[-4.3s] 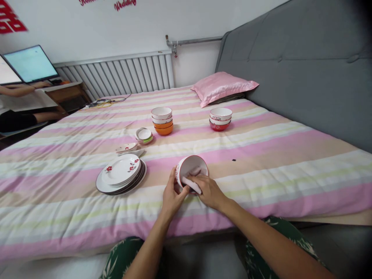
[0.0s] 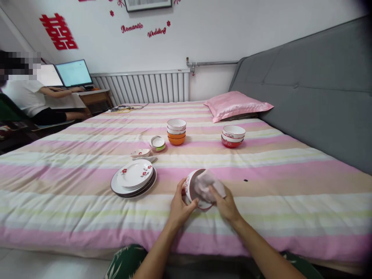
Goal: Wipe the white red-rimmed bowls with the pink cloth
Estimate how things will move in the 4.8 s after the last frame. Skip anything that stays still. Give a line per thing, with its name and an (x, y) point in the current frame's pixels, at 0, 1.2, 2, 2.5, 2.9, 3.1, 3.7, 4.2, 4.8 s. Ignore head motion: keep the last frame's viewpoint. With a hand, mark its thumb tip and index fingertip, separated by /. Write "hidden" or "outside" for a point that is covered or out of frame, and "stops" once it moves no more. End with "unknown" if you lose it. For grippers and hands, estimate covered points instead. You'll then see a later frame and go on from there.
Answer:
pink cloth: (209, 188) (199, 181) (214, 178) (214, 182) (208, 189) (210, 185) (211, 181) (207, 195) (212, 182)
left hand: (197, 200)/(186, 179) (197, 205)/(189, 180) (200, 209)/(193, 181) (201, 206)/(188, 178) (197, 211)/(193, 183) (196, 211)/(193, 182) (193, 207)/(190, 183) (202, 210)/(190, 180) (195, 207)/(188, 182)
right hand: (210, 186)/(207, 182) (202, 184)/(194, 170) (209, 183)/(203, 176) (216, 186)/(202, 174) (209, 186)/(195, 180) (209, 187)/(197, 178) (206, 186)/(201, 177) (204, 188)/(195, 183) (206, 187)/(200, 175)

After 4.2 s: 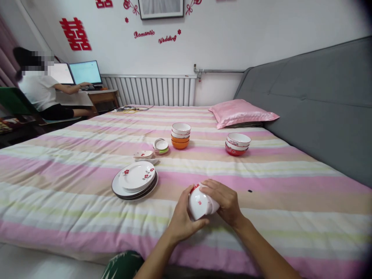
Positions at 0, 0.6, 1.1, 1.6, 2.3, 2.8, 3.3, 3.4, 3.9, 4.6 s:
pink cloth: (212, 204) (217, 190) (216, 197) (214, 197) (212, 202) (215, 195) (215, 191) (215, 194) (209, 202) (216, 191)
left hand: (205, 220)/(194, 186) (198, 216)/(192, 188) (202, 217)/(192, 187) (196, 220)/(193, 188) (200, 220)/(192, 187) (195, 221)/(193, 189) stops
right hand: (208, 196)/(200, 190) (210, 195)/(204, 181) (212, 193)/(204, 183) (209, 193)/(202, 184) (212, 195)/(202, 185) (209, 196)/(202, 183) (212, 197)/(203, 182) (211, 195)/(204, 181) (208, 195)/(198, 187) (215, 197)/(204, 183)

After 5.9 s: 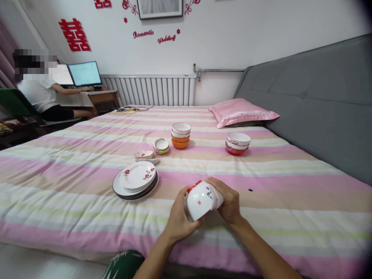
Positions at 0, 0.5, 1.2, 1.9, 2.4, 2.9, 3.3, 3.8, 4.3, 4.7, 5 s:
pink cloth: (217, 198) (213, 202) (217, 189) (217, 190) (217, 189) (217, 189) (218, 189) (217, 189) (217, 199) (214, 200) (216, 191)

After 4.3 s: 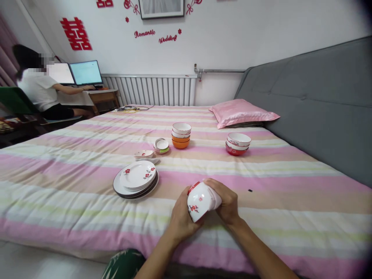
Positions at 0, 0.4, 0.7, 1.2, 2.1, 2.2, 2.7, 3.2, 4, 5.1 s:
white red-rimmed floral bowl: (201, 201) (200, 202) (200, 200) (202, 199) (199, 200) (199, 200) (199, 199) (194, 197) stops
pink cloth: (216, 199) (213, 200) (215, 191) (219, 193) (213, 197) (213, 195) (215, 193) (205, 190) (197, 197) (194, 199)
left hand: (202, 219)/(191, 187) (198, 217)/(192, 189) (196, 217)/(191, 189) (197, 216)/(191, 188) (196, 216)/(192, 188) (196, 216)/(192, 188) (195, 216)/(192, 188) (198, 205)/(187, 184) (192, 196)/(184, 184) (190, 197)/(183, 184)
right hand: (210, 193)/(205, 183) (209, 193)/(202, 183) (212, 198)/(205, 182) (211, 194)/(208, 181) (209, 193)/(205, 182) (208, 194)/(205, 182) (211, 197)/(205, 181) (206, 193)/(207, 179) (204, 197)/(195, 195) (196, 199)/(192, 193)

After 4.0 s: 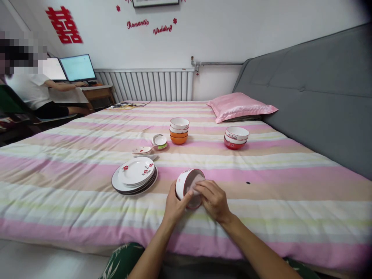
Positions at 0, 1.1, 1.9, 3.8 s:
white red-rimmed floral bowl: (190, 188) (193, 189) (193, 187) (187, 149)
left hand: (191, 190)/(182, 179) (189, 190)/(182, 178) (187, 191)/(180, 179) (179, 148)/(180, 150)
right hand: (203, 191)/(194, 189) (196, 193)/(191, 187) (193, 194)/(193, 195) unknown

